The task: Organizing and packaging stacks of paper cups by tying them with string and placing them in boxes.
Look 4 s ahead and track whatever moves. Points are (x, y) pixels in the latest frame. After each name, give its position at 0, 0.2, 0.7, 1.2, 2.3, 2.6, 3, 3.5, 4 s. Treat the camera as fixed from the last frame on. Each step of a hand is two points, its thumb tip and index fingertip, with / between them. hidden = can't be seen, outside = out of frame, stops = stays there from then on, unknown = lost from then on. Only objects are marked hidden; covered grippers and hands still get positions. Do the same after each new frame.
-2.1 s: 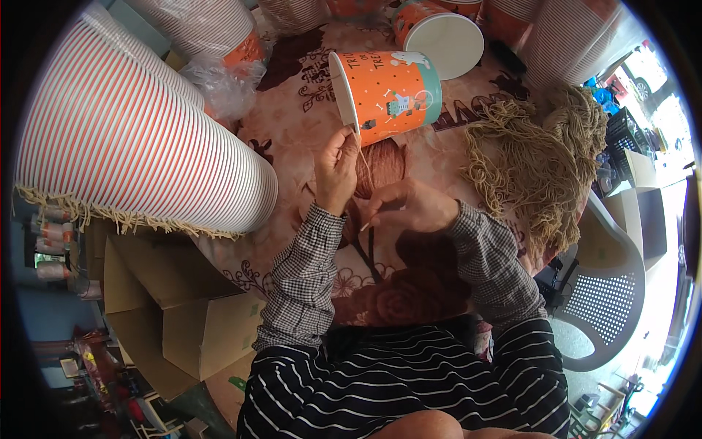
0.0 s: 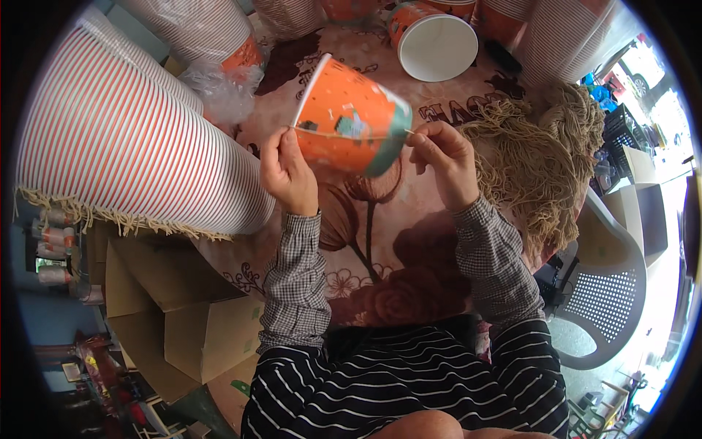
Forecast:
orange Halloween paper bucket: (351, 119) (317, 125) (334, 120) (337, 122) (376, 90) (346, 112) (350, 115) (351, 115) (344, 123)
piece of twine: (351, 136) (309, 119) (338, 113) (340, 118) (402, 91) (348, 143) (353, 145) (354, 142) (342, 160)
left hand: (294, 132)/(291, 128) (350, 153)/(344, 142) (352, 156)/(360, 123) (358, 159)/(369, 128) (370, 157)/(379, 144) (372, 165)/(379, 157) (368, 162)/(376, 151) (375, 162)/(380, 156) (374, 145)/(374, 146)
right hand: (416, 138)/(413, 136) (421, 140)/(418, 135) (380, 172)/(383, 171) (381, 168)/(384, 166) (391, 160)/(394, 141) (395, 163)/(387, 140) (399, 156)/(391, 140) (402, 157)/(392, 141) (399, 176)/(387, 149)

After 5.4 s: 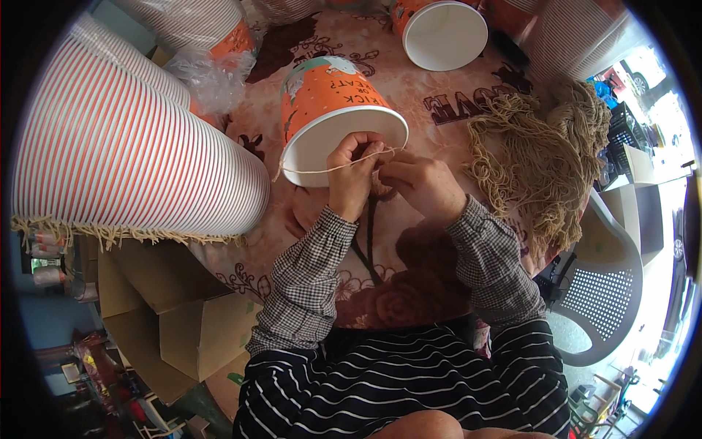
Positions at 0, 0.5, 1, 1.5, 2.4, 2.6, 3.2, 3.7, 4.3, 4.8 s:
orange Halloween paper bucket: (338, 119) (347, 116) (332, 119) (329, 119) (327, 120) (325, 122) (328, 121) (337, 119) (356, 115) (350, 117)
piece of twine: (338, 168) (346, 169) (332, 163) (330, 167) (329, 163) (328, 164) (327, 168) (343, 170) (361, 156) (354, 150)
left hand: (381, 142)/(382, 137) (397, 155)/(394, 139) (382, 148)/(380, 132) (388, 149)/(385, 132) (384, 149)/(374, 145) (384, 152)/(386, 147) (383, 146)/(394, 151) (395, 161)/(406, 159) (406, 163)/(413, 161) (404, 162)/(409, 163)
right hand: (392, 180)/(386, 172) (403, 156)/(399, 146) (414, 145)/(412, 131) (405, 154)/(405, 140) (413, 149)/(414, 142) (407, 154)/(406, 146) (417, 144)/(418, 136) (432, 132)/(432, 126) (433, 131)/(435, 124) (418, 181)/(417, 179)

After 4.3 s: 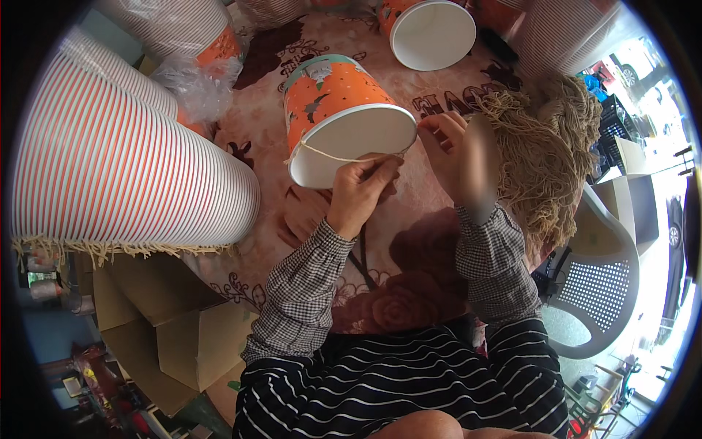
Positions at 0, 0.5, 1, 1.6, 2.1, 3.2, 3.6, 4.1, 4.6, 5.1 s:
orange Halloween paper bucket: (344, 119) (339, 121) (348, 117) (342, 120) (358, 111) (375, 106) (362, 109) (361, 106) (362, 107) (358, 113)
piece of twine: (351, 160) (344, 155) (351, 148) (338, 155) (367, 130) (401, 123) (371, 129) (370, 125) (372, 126) (364, 133)
left hand: (397, 165)/(404, 163) (394, 165)/(400, 165) (401, 178)/(403, 172) (398, 178)/(400, 187) (389, 170)/(393, 173) (386, 161)/(384, 157) (385, 161)/(386, 161) (378, 159)/(376, 156) (382, 159)/(382, 157) (378, 155)/(385, 158)
right hand: (423, 132)/(424, 125) (409, 183)/(408, 181) (406, 173)/(405, 165) (396, 174)/(391, 168) (397, 169)/(391, 160) (399, 161)/(392, 155) (399, 160)/(396, 153) (394, 163)/(394, 157) (396, 162)/(393, 155) (395, 163)/(392, 149)

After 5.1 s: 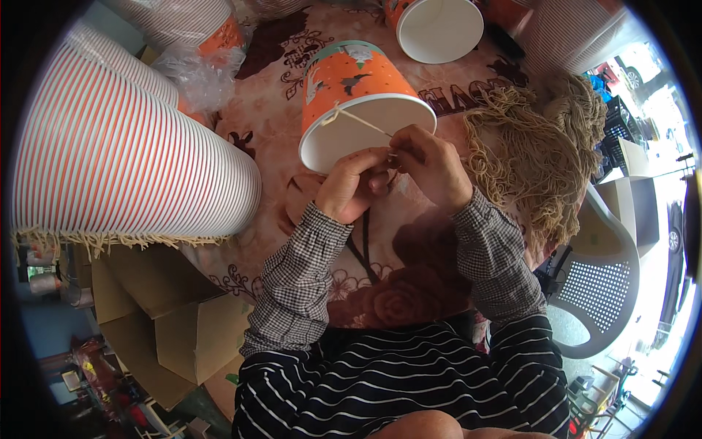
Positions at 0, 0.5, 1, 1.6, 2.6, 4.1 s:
orange Halloween paper bucket: (362, 103) (354, 105) (361, 100) (365, 97) (392, 102) (405, 97)
piece of twine: (367, 124) (353, 130) (373, 122) (385, 111) (415, 149) (437, 117)
left hand: (381, 147)/(389, 149) (379, 145)/(387, 150) (388, 152)/(391, 152) (393, 158)/(395, 154) (401, 172)/(402, 164) (391, 156)/(391, 146)
right hand: (400, 154)/(396, 140) (395, 158)/(394, 144) (402, 147)/(401, 149) (409, 148)/(412, 144) (429, 127)/(422, 120) (409, 153)/(410, 144)

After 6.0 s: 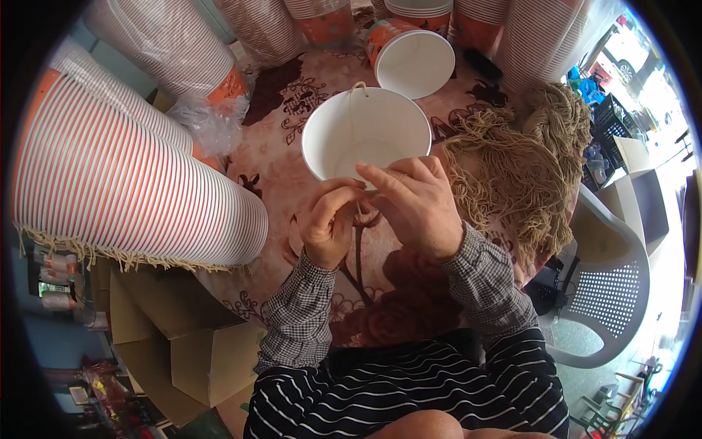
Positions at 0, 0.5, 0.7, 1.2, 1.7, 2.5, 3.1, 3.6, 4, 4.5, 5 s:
orange Halloween paper bucket: (366, 140) (369, 139) (370, 139) (370, 138) (371, 140) (354, 144) (359, 152) (348, 140) (354, 111) (358, 143) (359, 96)
piece of twine: (353, 130) (369, 132) (373, 133) (369, 132) (376, 135) (391, 178) (390, 194) (387, 169) (375, 112) (392, 119) (404, 88)
left hand: (352, 191)/(358, 185) (358, 191)/(358, 180) (360, 193)/(362, 174) (367, 196)/(367, 185) (363, 194)/(365, 183) (362, 191)/(354, 180) (304, 164)/(293, 145) (298, 163)/(300, 146) (307, 162)/(313, 150) (279, 154)/(294, 140) (292, 149)/(309, 141)
right hand: (379, 198)/(369, 171) (388, 189)/(389, 179) (388, 194)/(387, 182) (388, 203)/(384, 189) (397, 187)/(397, 178) (415, 167)/(430, 158) (429, 133)/(418, 145) (428, 133)/(413, 149) (403, 155)/(397, 144) (424, 152)/(424, 149) (436, 122)/(433, 122)

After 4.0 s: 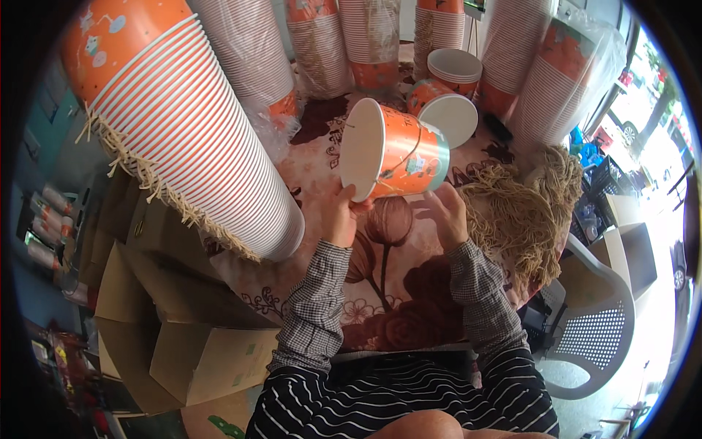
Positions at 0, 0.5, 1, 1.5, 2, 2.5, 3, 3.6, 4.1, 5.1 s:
orange Halloween paper bucket: (393, 151) (391, 178) (402, 139) (103, 20) (122, 28) (121, 34) (117, 18) stops
piece of twine: (406, 156) (419, 163) (435, 139) (118, 21) (134, 53) (136, 63) (117, 89) hidden hidden hidden
nested orange paper buckets: (443, 113) (443, 113) (443, 113) (443, 113) (443, 113) (443, 113) (443, 113) (443, 113) (431, 115) (418, 113)
left hand: (353, 183)/(358, 175) (328, 172)/(342, 164) (340, 171)/(355, 167) (357, 177)/(365, 175) (360, 178)/(367, 175) (360, 178)/(367, 176) (361, 182)/(366, 179) (360, 193)/(367, 192) (346, 199)/(354, 197) (322, 197)/(332, 192)
right hand: (430, 190)/(425, 182) (446, 190)/(446, 188) (460, 166)/(458, 166) unknown

